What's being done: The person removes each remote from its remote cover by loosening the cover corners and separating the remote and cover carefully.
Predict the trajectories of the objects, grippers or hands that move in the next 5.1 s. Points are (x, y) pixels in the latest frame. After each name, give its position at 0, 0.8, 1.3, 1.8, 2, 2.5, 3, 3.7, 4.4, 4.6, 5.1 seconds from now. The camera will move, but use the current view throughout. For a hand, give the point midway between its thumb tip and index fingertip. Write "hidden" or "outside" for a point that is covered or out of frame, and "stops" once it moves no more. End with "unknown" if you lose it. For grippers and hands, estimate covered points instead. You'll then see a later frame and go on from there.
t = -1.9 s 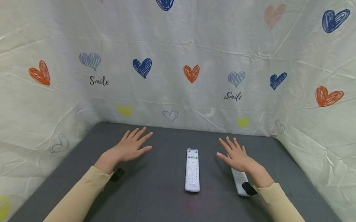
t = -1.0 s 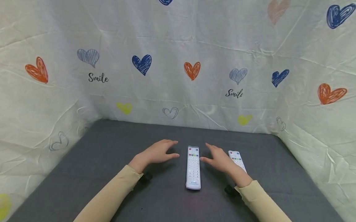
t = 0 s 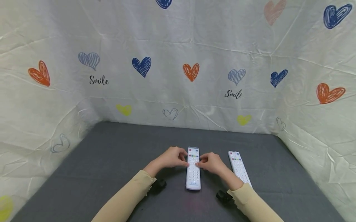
white remote control: (193, 168) (193, 165) (193, 157) (195, 145) (199, 143) (193, 151) (193, 157) (193, 168) stops
translucent silicone remote cover: (193, 168) (193, 166) (193, 157) (195, 146) (199, 143) (193, 151) (193, 158) (193, 169) stops
left hand: (178, 159) (178, 156) (178, 149) (180, 144) (180, 144) (178, 147) (178, 151) (178, 160) stops
right hand: (187, 160) (187, 158) (187, 151) (189, 144) (189, 145) (190, 148) (188, 151) (187, 162) stops

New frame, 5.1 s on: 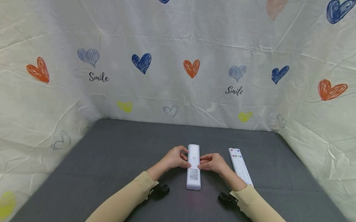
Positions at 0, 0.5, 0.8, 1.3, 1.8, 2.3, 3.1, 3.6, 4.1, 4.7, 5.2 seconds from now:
white remote control: (194, 166) (193, 166) (194, 167) (194, 166) (194, 166) (195, 163) (196, 159) (196, 158) stops
translucent silicone remote cover: (194, 167) (193, 167) (194, 167) (194, 167) (194, 167) (195, 164) (196, 160) (196, 158) stops
left hand: (179, 157) (178, 149) (179, 145) (180, 146) (181, 145) (183, 139) (184, 134) stops
right hand: (188, 161) (188, 161) (188, 160) (188, 161) (188, 160) (190, 150) (192, 139) (192, 134) stops

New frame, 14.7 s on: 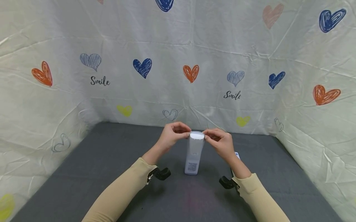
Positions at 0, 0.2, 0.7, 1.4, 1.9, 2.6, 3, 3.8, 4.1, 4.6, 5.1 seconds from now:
translucent silicone remote cover: (194, 155) (194, 155) (194, 156) (194, 157) (194, 159) (194, 163) (194, 164) stops
left hand: (179, 131) (179, 132) (180, 133) (179, 134) (180, 138) (178, 145) (178, 149) (178, 155) (177, 156) (177, 158) (176, 160)
right hand: (193, 134) (193, 135) (192, 136) (192, 136) (193, 140) (191, 148) (192, 151) (191, 158) (190, 159) (190, 160) (189, 163)

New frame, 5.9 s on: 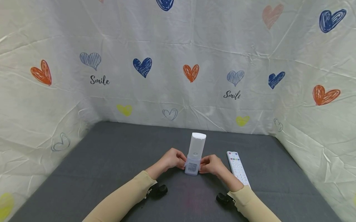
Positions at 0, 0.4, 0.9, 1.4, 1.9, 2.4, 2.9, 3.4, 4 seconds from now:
left hand: (175, 162) (176, 162) (176, 161) (176, 160) (176, 160) (176, 160) (176, 161) (175, 159) (174, 154)
right hand: (189, 165) (188, 165) (188, 164) (188, 163) (190, 155) (189, 143) (189, 138) (187, 137) (192, 133)

